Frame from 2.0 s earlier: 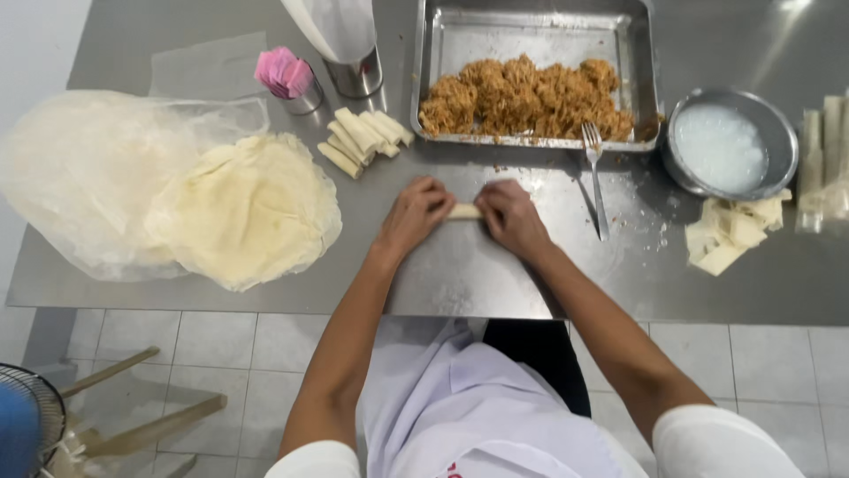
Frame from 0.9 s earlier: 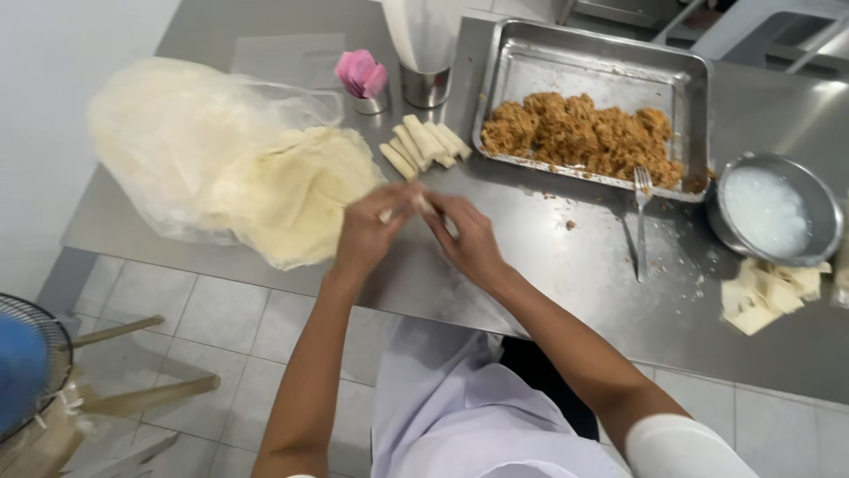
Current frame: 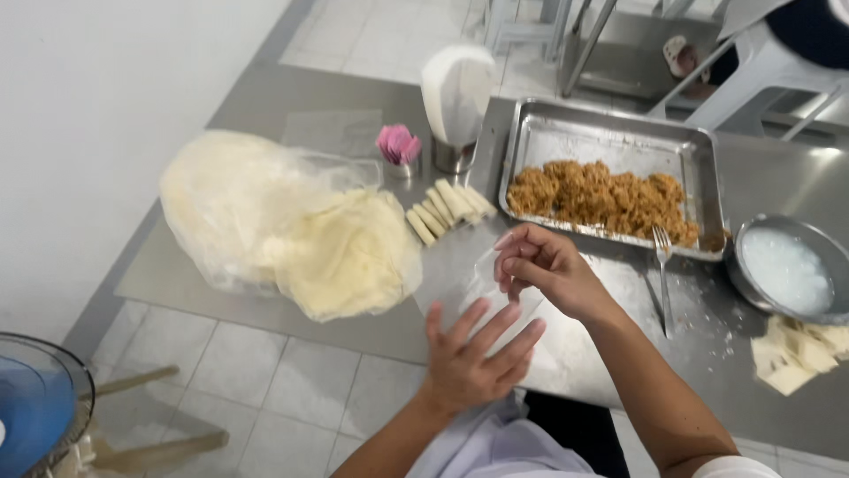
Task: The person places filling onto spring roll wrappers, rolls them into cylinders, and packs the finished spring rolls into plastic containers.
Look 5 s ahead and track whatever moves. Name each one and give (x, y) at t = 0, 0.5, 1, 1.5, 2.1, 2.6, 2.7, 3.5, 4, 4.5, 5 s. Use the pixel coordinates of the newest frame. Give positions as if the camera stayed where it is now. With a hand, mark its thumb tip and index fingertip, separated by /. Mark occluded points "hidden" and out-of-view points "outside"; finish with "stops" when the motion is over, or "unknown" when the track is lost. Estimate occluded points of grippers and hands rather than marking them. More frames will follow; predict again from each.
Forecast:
clear plastic bag: (496, 295) (452, 310) (478, 291) stops
bunch of five spring rolls: hidden hidden (558, 267) (528, 286) (530, 255) (533, 264) (535, 262) (538, 279) (519, 232) (506, 233) (510, 281)
left hand: (532, 359)/(543, 332) (503, 315)/(483, 284) (424, 216)/(410, 208) (466, 197)/(446, 183) (529, 249)/(526, 228) (521, 262)/(515, 238) (525, 263)/(518, 242) (457, 191)/(439, 199) (467, 226)/(446, 205) (488, 244)/(475, 217) (438, 208)/(421, 200)
right hand: (505, 270)/(500, 262) (421, 234)/(423, 233) (564, 298)/(555, 264) (537, 294)/(526, 283) (546, 282)/(541, 265) (545, 276)/(548, 255) (537, 281)/(548, 255) (532, 290)/(542, 271) (517, 242)/(527, 222) (518, 252)/(534, 221) (506, 291)/(518, 267)

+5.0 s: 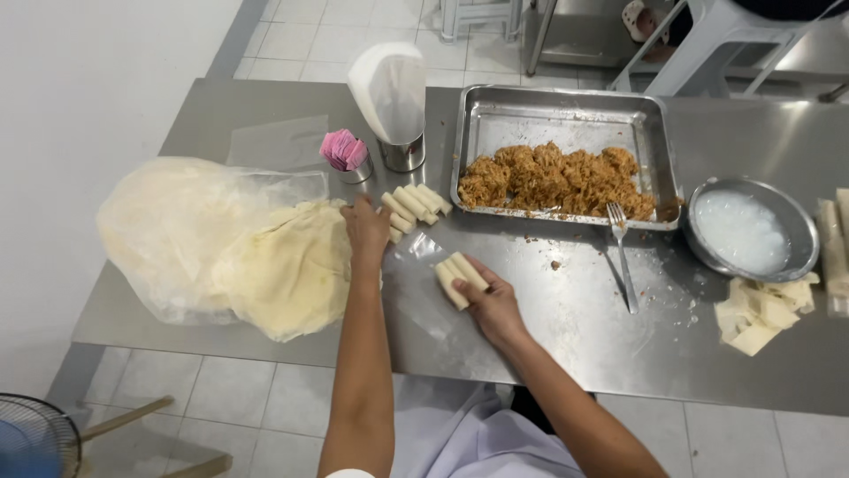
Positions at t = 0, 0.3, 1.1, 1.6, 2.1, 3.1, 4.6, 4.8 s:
bunch of five spring rolls: (460, 279) (474, 249) (477, 235) (462, 261) (441, 203) (511, 258) (490, 237) (482, 248)
left hand: (387, 211)/(370, 205) (420, 193)/(398, 192) (439, 227)/(456, 221) (372, 214)/(345, 210) (346, 193)/(353, 174) (513, 287)/(454, 239) unknown
right hand: (455, 290)/(469, 263) (467, 260)/(481, 237) (475, 248)/(500, 210) (452, 289)/(473, 247) (428, 231)/(459, 182) (495, 289)/(553, 234) (487, 263)/(505, 215) (486, 275)/(490, 219)

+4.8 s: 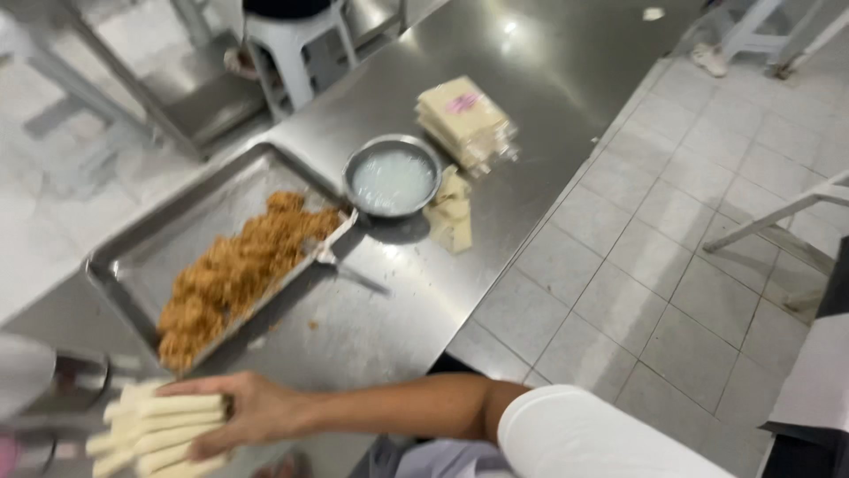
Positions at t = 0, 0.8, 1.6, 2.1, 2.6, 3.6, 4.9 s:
clear plastic bag: outside outside outside (206, 449) (192, 443) (223, 429) outside
bunch of five spring rolls: (179, 428) outside (279, 452) (252, 424) (238, 421) (193, 429) outside
left hand: (264, 473)/(283, 444) outside outside/(277, 472) (271, 444)/(267, 440) (276, 420)/(278, 414) (285, 427)/(283, 429) outside
right hand: (200, 451)/(170, 389) outside outside/(288, 419) (276, 473)/(247, 418) (275, 446)/(260, 418) (205, 446)/(215, 398) (95, 455)/(93, 447)

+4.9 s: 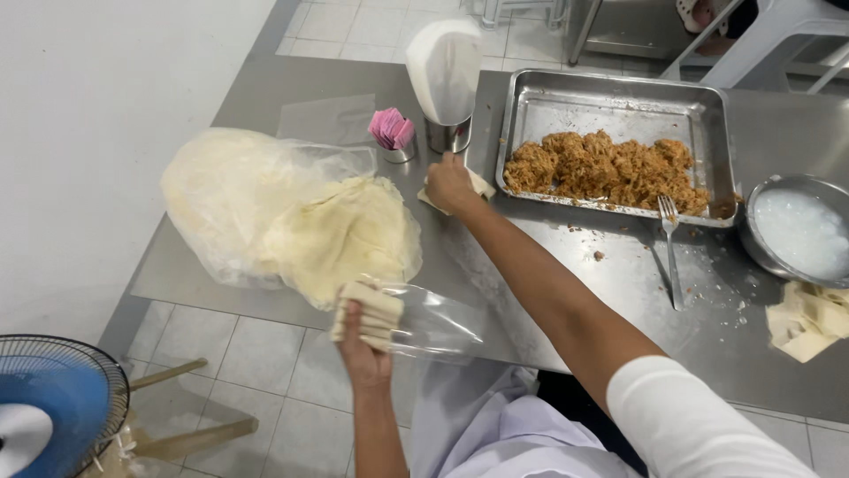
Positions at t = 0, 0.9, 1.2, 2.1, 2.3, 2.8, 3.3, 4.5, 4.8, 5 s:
clear plastic bag: (405, 321) (552, 300) (527, 251) (523, 310) (539, 297) (530, 291) (525, 293) (510, 278) stops
bunch of five spring rolls: (369, 316) (542, 279) (520, 227) (515, 296) (525, 270) (521, 274) (515, 272) (499, 256) stops
spring roll: (435, 197) (805, 231) (823, 285) hidden hidden hidden hidden hidden hidden hidden
left hand: (350, 309)/(351, 292) (500, 263)/(528, 258) (490, 219)/(500, 216) (497, 293)/(462, 277) (486, 248)/(479, 237) (505, 246)/(506, 258) (479, 223)/(469, 228) (478, 242)/(481, 242) (504, 272)/(482, 242) (497, 273)/(504, 254)
right hand: (430, 184)/(432, 179) (829, 234)/(813, 219) (822, 309)/(834, 303) (556, 354)/(547, 349) (554, 339)/(541, 313) (540, 335)/(517, 320) (553, 333)/(541, 329) (522, 316)/(497, 302) (534, 307)/(514, 280) (530, 309)/(508, 285)

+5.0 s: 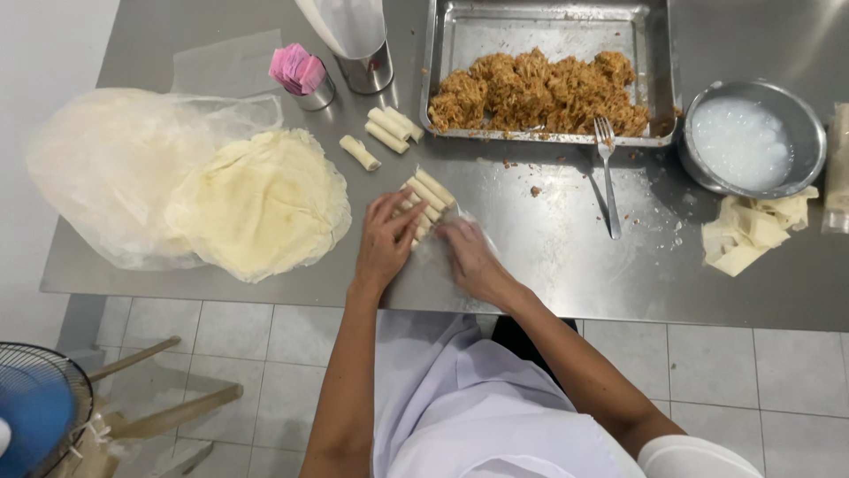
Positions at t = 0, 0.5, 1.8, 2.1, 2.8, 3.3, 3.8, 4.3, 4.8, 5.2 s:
bunch of five spring rolls: (419, 206) (404, 215) (411, 212) stops
bunch of four spring rolls: hidden (350, 147) (456, 167) (446, 173) (415, 146) (435, 191) (414, 177) (397, 184) (362, 164) (403, 194)
spring roll: hidden hidden hidden hidden (345, 171) (353, 162) (355, 186) (339, 176) (339, 191) (355, 200)
left hand: (419, 225)/(424, 203) (407, 230)/(403, 217) (400, 151)/(386, 120) (368, 133)/(352, 119) (410, 143)/(402, 129) (363, 179)/(356, 162) (372, 208)/(360, 187) (331, 172)/(340, 167) (327, 183)/(342, 170) (381, 186)/(378, 187)
right hand: (457, 258)/(433, 236) (356, 169)/(363, 154) (451, 175)/(452, 157) (440, 178)/(442, 159) (430, 158)/(440, 135) (437, 195)/(452, 169) (410, 184)/(420, 164) (394, 191)/(404, 170) (356, 177)/(372, 146) (397, 201)/(411, 177)

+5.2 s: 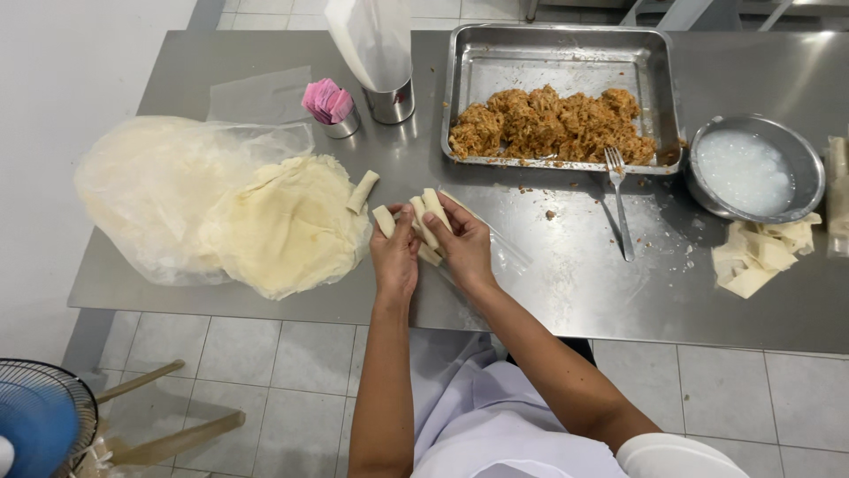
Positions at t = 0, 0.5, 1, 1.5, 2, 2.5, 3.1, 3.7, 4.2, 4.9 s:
clear plastic bag: (471, 252) (471, 252) (471, 252) (471, 252) (471, 252) (471, 252) (486, 246) (484, 247) (469, 247) (455, 234)
bunch of five spring rolls: (435, 244) (435, 244) (435, 244) (435, 244) (435, 244) (435, 244) (435, 244) (435, 244) (435, 244) (434, 217)
bunch of four spring rolls: (430, 216) (421, 226) (438, 212) (402, 186) (453, 233) (564, 279) (548, 285) (545, 288) (502, 279) (465, 252)
spring roll: (362, 191) (362, 191) (369, 179) (381, 192) hidden hidden hidden hidden hidden hidden
left hand: (409, 209)/(405, 211) (397, 220)/(427, 211) (382, 176)/(363, 175) (377, 182)/(384, 176) (453, 202)/(438, 196) (523, 256)/(527, 250) (519, 292)/(519, 283) (509, 302)/(510, 302) (500, 302)/(498, 302) (484, 300)/(481, 297)
right hand: (425, 223)/(437, 201) (418, 236)/(429, 208) (427, 227)/(445, 198) (398, 200)/(418, 167) (439, 254)/(454, 205) (571, 298)/(571, 255) (554, 310)/(559, 278) (553, 311)/(554, 282) (502, 298)/(515, 269) (461, 273)/(478, 247)

